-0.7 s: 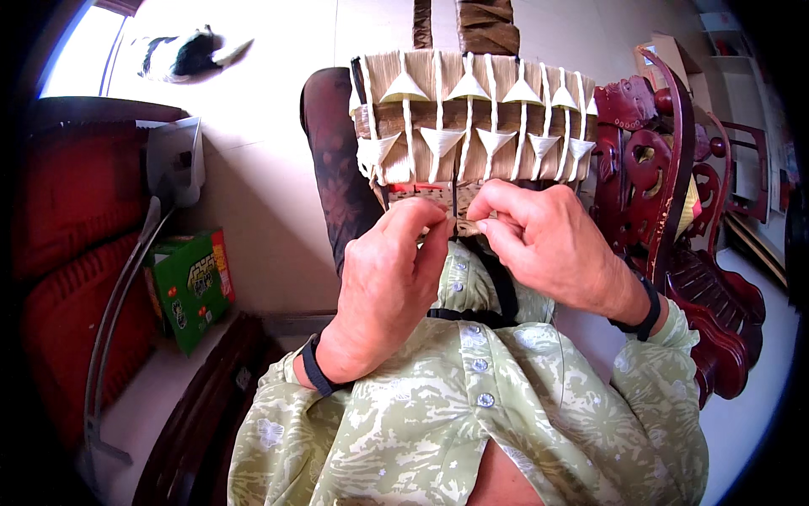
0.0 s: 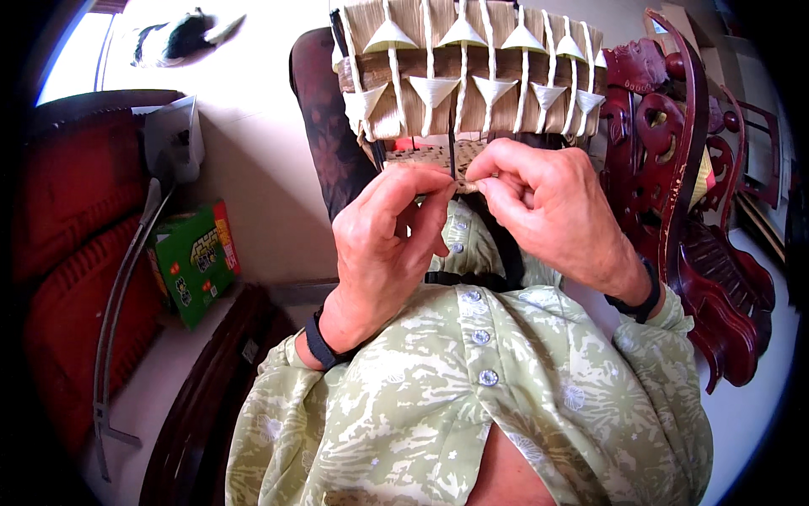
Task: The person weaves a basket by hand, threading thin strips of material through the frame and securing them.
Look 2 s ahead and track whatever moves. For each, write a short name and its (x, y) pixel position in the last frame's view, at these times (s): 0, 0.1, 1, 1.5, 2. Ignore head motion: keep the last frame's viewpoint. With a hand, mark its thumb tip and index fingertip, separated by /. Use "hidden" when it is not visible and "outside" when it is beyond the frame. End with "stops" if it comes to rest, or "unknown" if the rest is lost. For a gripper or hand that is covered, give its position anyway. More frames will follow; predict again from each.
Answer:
thin black cord: (453, 164) (452, 164) (444, 163) (450, 159) (446, 144)
right hand: (489, 178)/(484, 171) (488, 177)/(483, 170) (460, 190)/(480, 193) (479, 208)/(478, 180) (455, 212)/(456, 187)

